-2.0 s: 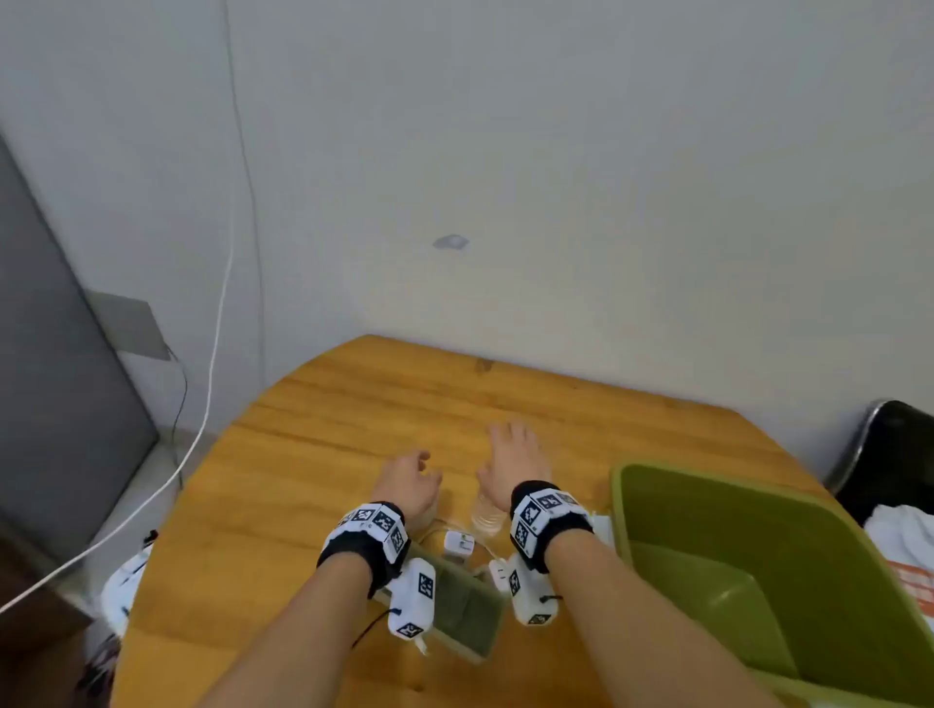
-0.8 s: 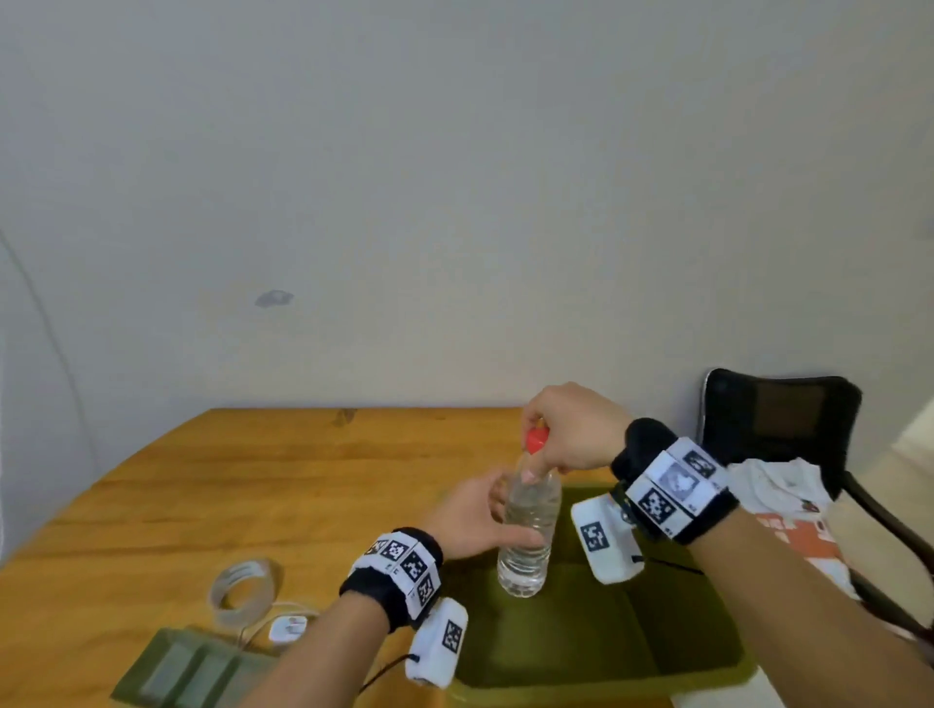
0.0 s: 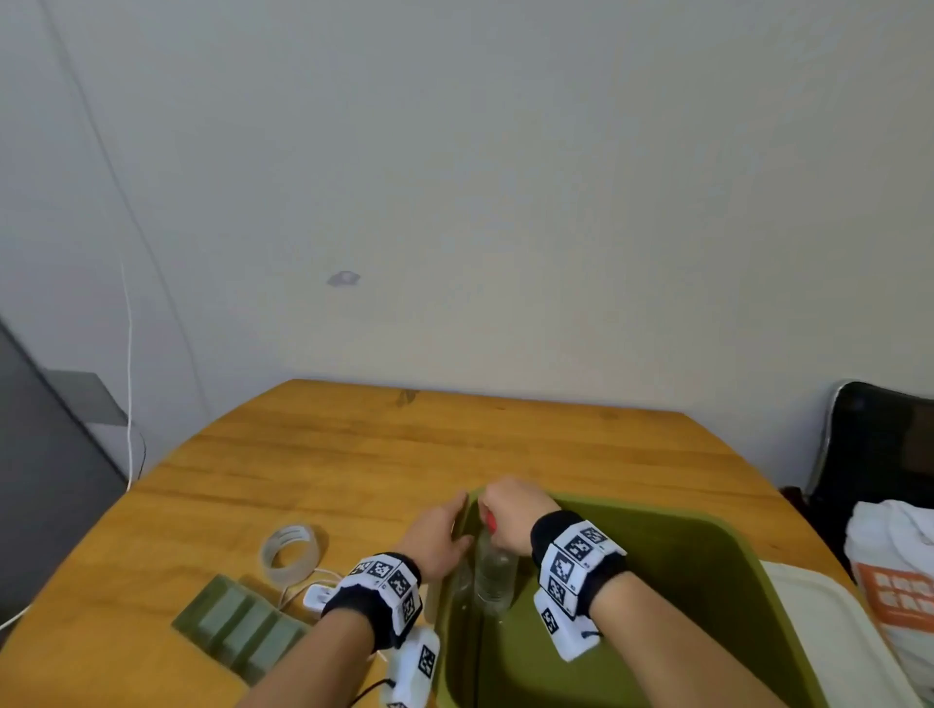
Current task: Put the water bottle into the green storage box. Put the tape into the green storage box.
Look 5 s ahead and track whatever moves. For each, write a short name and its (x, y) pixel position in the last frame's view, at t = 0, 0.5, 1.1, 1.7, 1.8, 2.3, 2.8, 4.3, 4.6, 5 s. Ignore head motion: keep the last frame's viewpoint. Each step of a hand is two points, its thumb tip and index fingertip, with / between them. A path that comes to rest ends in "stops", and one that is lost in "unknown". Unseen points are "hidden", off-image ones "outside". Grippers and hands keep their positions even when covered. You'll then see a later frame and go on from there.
clear water bottle with red cap: (495, 566) (488, 564) (493, 555) (497, 546) stops
roll of clear tape: (290, 553) (290, 553) (288, 553) (286, 552) (286, 553) (255, 479) (410, 458) (547, 611) (541, 604) (544, 600)
left hand: (471, 535)/(470, 488) (470, 534)/(480, 508) (291, 476)/(295, 472) (253, 535)/(253, 532) (257, 534)/(258, 533) (251, 476)/(258, 466) (393, 439)/(399, 437) (543, 539)/(545, 535) (537, 536)/(540, 530) (439, 472)/(450, 476)
right hand: (502, 533)/(495, 527) (493, 528)/(489, 520) (318, 475)/(323, 468) (283, 580)/(292, 568) (283, 573)/(296, 565) (247, 489)/(258, 481) (370, 491)/(419, 467) (561, 618)/(533, 564) (555, 629)/(538, 574) (466, 498)/(496, 518)

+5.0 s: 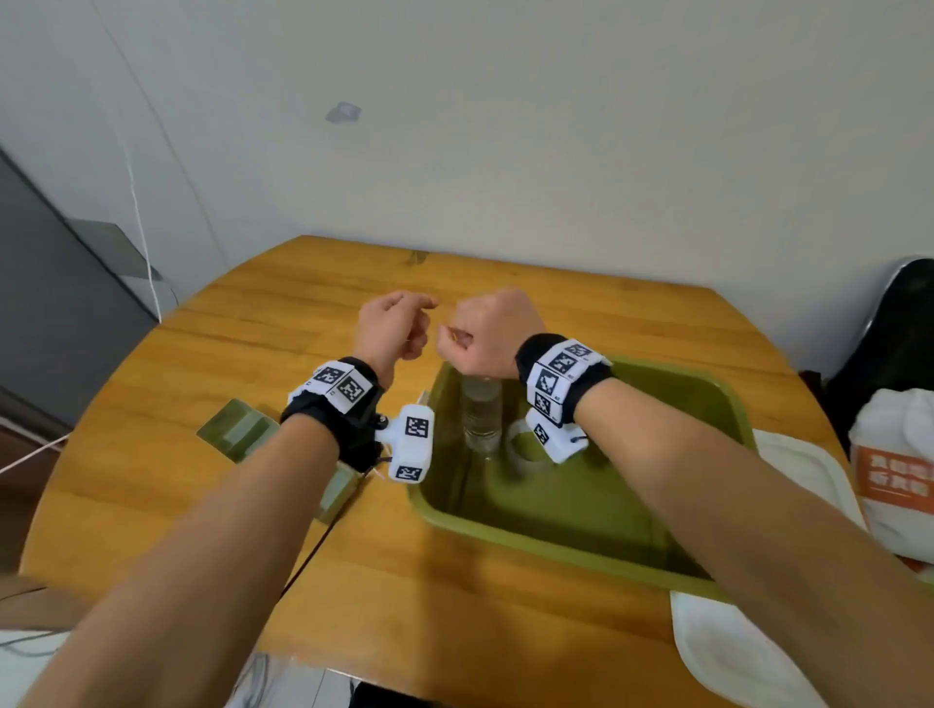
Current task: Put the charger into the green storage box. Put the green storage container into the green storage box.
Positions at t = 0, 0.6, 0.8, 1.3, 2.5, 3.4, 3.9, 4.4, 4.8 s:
small white charger cube: (324, 426) (324, 426) (326, 399) (332, 320) (583, 445) stops
green divided organizer tray: (270, 450) (270, 450) (270, 450) (270, 450) (270, 450) (272, 441) (283, 393) (519, 428) (549, 495)
left hand: (424, 307)/(434, 310) (222, 365)/(231, 362) (224, 377)/(238, 375) (301, 305)/(327, 314) (446, 342)/(452, 369) (217, 412)/(223, 419) (199, 331)/(199, 347) (397, 329)/(389, 366) (455, 376)/(442, 379)
right hand: (446, 328)/(475, 350) (311, 428)/(314, 411) (323, 430)/(319, 422) (296, 323)/(306, 301) (566, 421)/(592, 413) (263, 468)/(261, 410) (214, 417)/(240, 355) (461, 453)/(459, 375) (563, 533)/(540, 447)

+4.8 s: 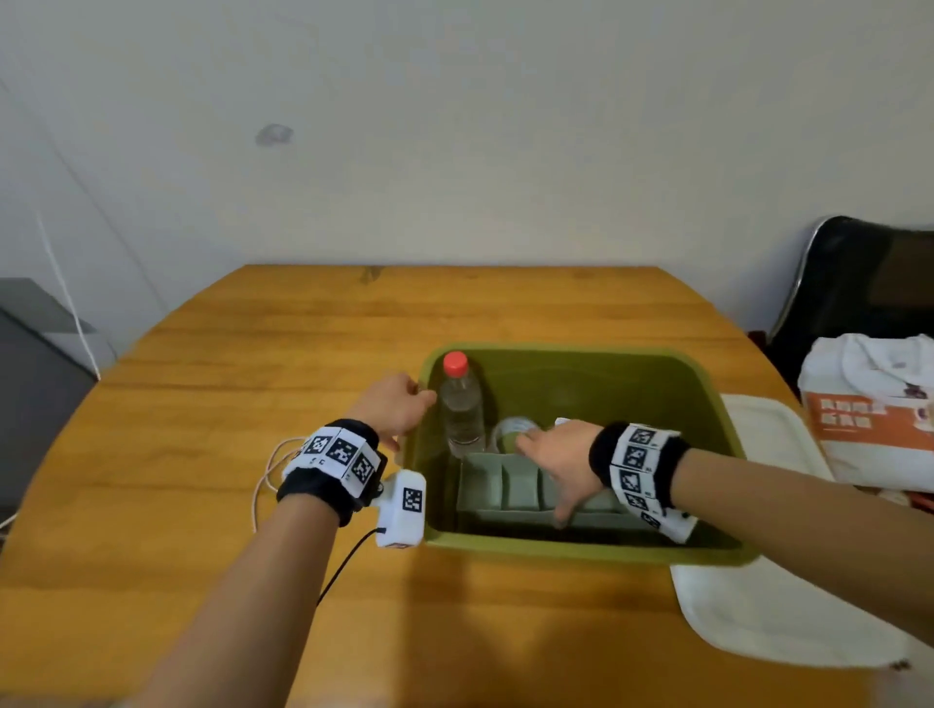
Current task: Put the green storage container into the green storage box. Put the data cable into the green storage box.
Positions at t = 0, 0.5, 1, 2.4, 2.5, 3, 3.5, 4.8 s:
green divided organizer tray: (540, 491) (511, 511) (537, 507) stops
white data cable with plug: (273, 470) (273, 470) (273, 470) (210, 410) (190, 379) (564, 312) (577, 458) (642, 463)
left hand: (432, 391)/(419, 395) (424, 395)/(417, 390) (290, 411)/(299, 421) (246, 384)/(269, 400) (238, 353)/(260, 366) (490, 295)/(514, 305) (526, 454)/(521, 468) (429, 325)/(417, 321)
right hand: (563, 527)/(526, 446) (531, 526)/(485, 453) (365, 422)/(390, 422) (255, 453)/(270, 419) (250, 420)/(272, 389) (567, 350)/(558, 317) (597, 490)/(591, 462) (789, 336)/(788, 350)

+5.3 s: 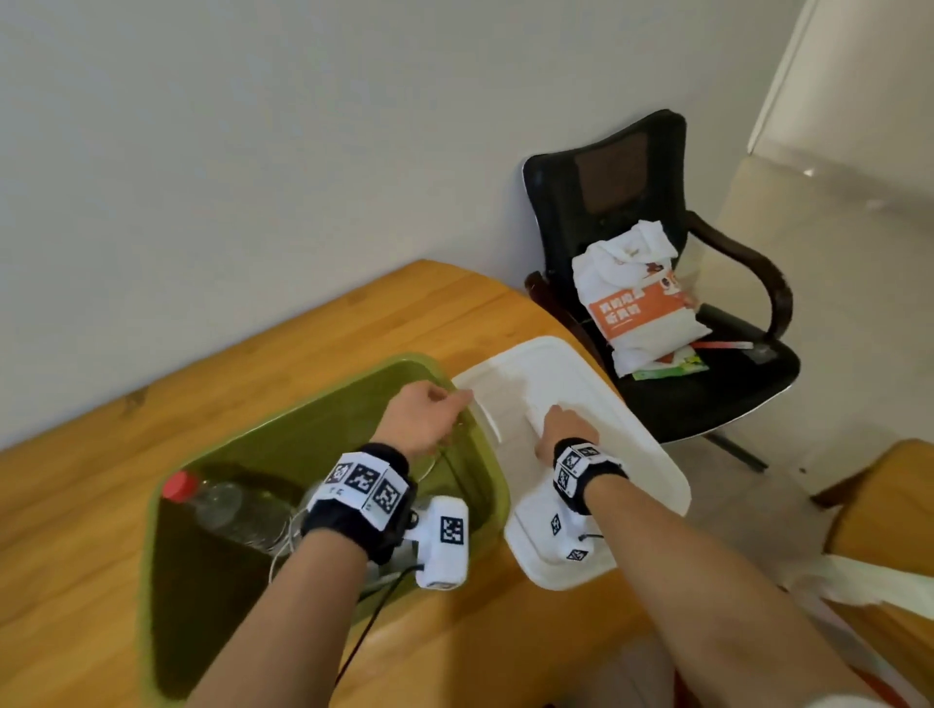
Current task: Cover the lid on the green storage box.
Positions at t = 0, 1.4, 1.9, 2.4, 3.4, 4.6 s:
white storage box lid: (569, 455) (237, 513) (250, 548) (262, 543) (257, 537) (227, 521)
left hand: (467, 388)/(455, 401) (6, 486)/(23, 484) (140, 557)/(155, 541) (149, 544)/(152, 517) (158, 534)/(141, 525) (101, 514)/(162, 519)
right hand: (546, 438)/(554, 420) (299, 466)/(280, 441) (315, 499)/(295, 479) (316, 498)/(297, 476) (310, 501)/(291, 481) (292, 475)/(276, 458)

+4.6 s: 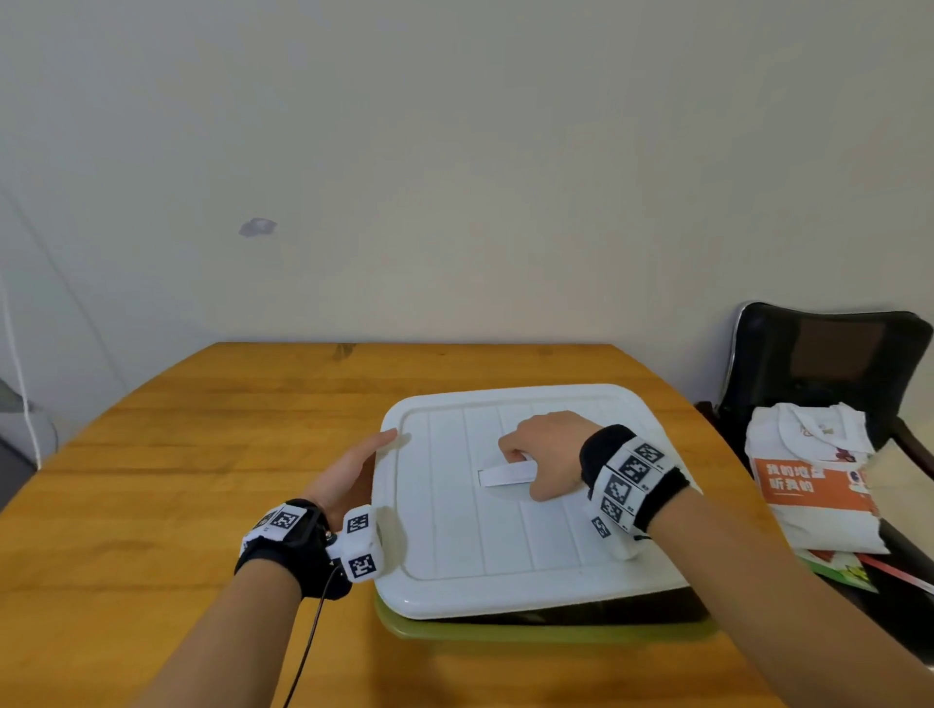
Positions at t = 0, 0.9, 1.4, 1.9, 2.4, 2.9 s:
white storage box lid: (528, 496) (537, 519) (536, 525) stops
left hand: (400, 437)/(421, 463) (409, 447)/(399, 470) (414, 483)/(404, 497) (415, 494)/(405, 521) (414, 498)/(402, 513) (421, 488)/(392, 510)
right hand: (542, 483)/(530, 462) (549, 508)/(537, 485) (546, 519)/(532, 495) (586, 470)/(584, 449) (653, 486)/(686, 492) (656, 502)/(688, 502)

